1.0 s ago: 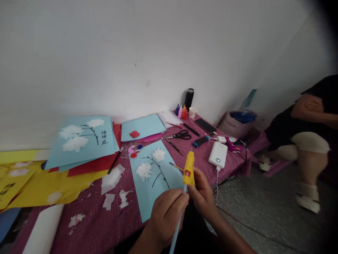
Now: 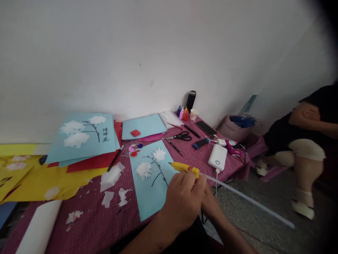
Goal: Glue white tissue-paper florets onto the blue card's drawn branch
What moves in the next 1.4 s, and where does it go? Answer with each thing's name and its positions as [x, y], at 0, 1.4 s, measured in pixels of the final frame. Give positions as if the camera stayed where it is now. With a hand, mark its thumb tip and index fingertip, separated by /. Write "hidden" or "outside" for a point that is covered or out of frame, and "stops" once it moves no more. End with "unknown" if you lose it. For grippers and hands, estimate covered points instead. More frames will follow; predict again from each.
left hand: [202, 186]/[205, 180] [130, 204]/[135, 198]

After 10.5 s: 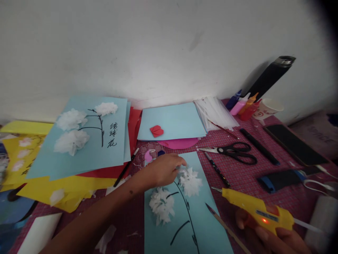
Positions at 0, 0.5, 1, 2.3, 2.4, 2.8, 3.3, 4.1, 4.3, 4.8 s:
long translucent glue stick: hidden [337, 237] outside outside outside outside outside outside outside outside
left hand: [177, 169]/[186, 168] [172, 172]/[180, 172] [167, 180]/[175, 179] outside outside outside/[135, 247] [149, 249]/[156, 236] [164, 249]/[168, 226] [164, 245]/[168, 223] [157, 251]/[164, 230]

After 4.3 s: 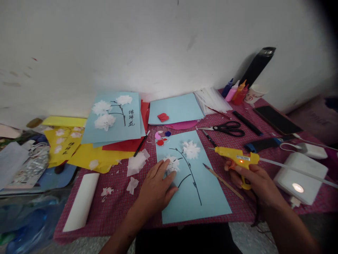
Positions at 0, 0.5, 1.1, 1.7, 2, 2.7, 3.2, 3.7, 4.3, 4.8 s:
yellow hot glue gun: [239, 159] [238, 159] [238, 158] [205, 180] [199, 181] [199, 176] [208, 179] [211, 184] [206, 184] [196, 182]
long translucent glue stick: [301, 172] [294, 169] [293, 170] [283, 199] [279, 203] [266, 195] [258, 189] [260, 196] [276, 204] [272, 210]
small white tissue piece: [132, 186] [132, 186] [132, 186] [132, 186] [132, 186] [132, 186] [132, 186] [134, 185] [141, 186] [149, 186]
left hand: [173, 187]/[176, 174] [169, 190]/[173, 178] [152, 195]/[156, 185] [174, 189]/[174, 179] [173, 191]/[173, 180] [127, 205]/[131, 199] [127, 201]/[132, 197] [131, 191]/[137, 178] [136, 182]/[138, 186] [144, 188]/[147, 192]
right hand: [233, 165]/[227, 169] [233, 167]/[227, 168] [233, 163]/[228, 167] [203, 192]/[201, 194] [197, 193]/[203, 200] [195, 187]/[195, 186] [202, 188]/[202, 189] [206, 196]/[204, 194] [204, 196]/[202, 195] [195, 193]/[202, 202]

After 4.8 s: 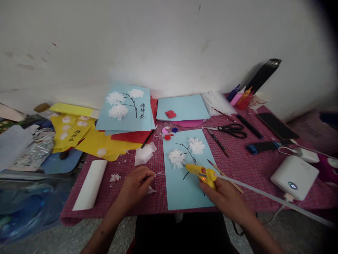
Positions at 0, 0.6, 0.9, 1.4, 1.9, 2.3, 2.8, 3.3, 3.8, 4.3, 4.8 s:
yellow hot glue gun: [202, 174] [200, 171] [201, 171] [201, 169] [204, 167] [205, 167] [204, 167] [204, 168] [231, 175] [246, 170] [245, 170]
long translucent glue stick: [272, 198] [276, 196] [276, 196] [279, 193] [286, 189] [281, 186] [278, 186] [280, 189] [314, 203] [325, 202] [323, 202]
small white tissue piece: [157, 174] [165, 175] [166, 175] [168, 172] [183, 163] [184, 161] [185, 158] stops
left hand: [153, 176]/[155, 179] [163, 177]/[168, 175] [166, 175]/[169, 178] [169, 172]/[171, 176] [181, 164]/[184, 165] [182, 163]/[184, 165] [183, 163]/[182, 168] [181, 162]/[181, 165] [183, 162]/[183, 162] [179, 163]/[183, 160] [182, 165]/[182, 169]
right hand: [201, 183]/[207, 192] [200, 179]/[203, 187] [201, 178]/[204, 188] [202, 177]/[202, 182] [204, 175]/[205, 181] [205, 174]/[206, 181] [204, 176]/[205, 181] [205, 177]/[207, 182] [228, 184]/[222, 185] [240, 177]/[233, 179] [239, 177]/[230, 178]

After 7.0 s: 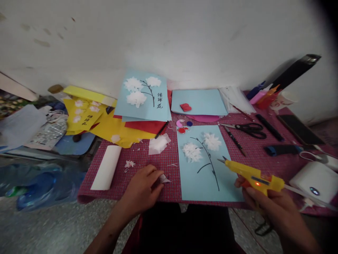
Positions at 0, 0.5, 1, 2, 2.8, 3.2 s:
yellow hot glue gun: [255, 179] [238, 182] [223, 181] [201, 176] [223, 172] [221, 181]
long translucent glue stick: [314, 200] [296, 201] [289, 207] [246, 220] [301, 249] [279, 253]
small crumpled white tissue piece: [164, 179] [165, 176] [163, 174] [172, 161] [199, 180] [203, 183]
left hand: [161, 184]/[165, 177] [163, 177]/[166, 178] [163, 175]/[165, 173] [174, 163]/[172, 161] [202, 182]/[202, 179] [207, 186]/[203, 181]
right hand: [246, 188]/[241, 185] [230, 191]/[224, 188] [218, 192]/[212, 188] [199, 185]/[197, 182] [204, 178]/[207, 176] [208, 183]/[209, 181]

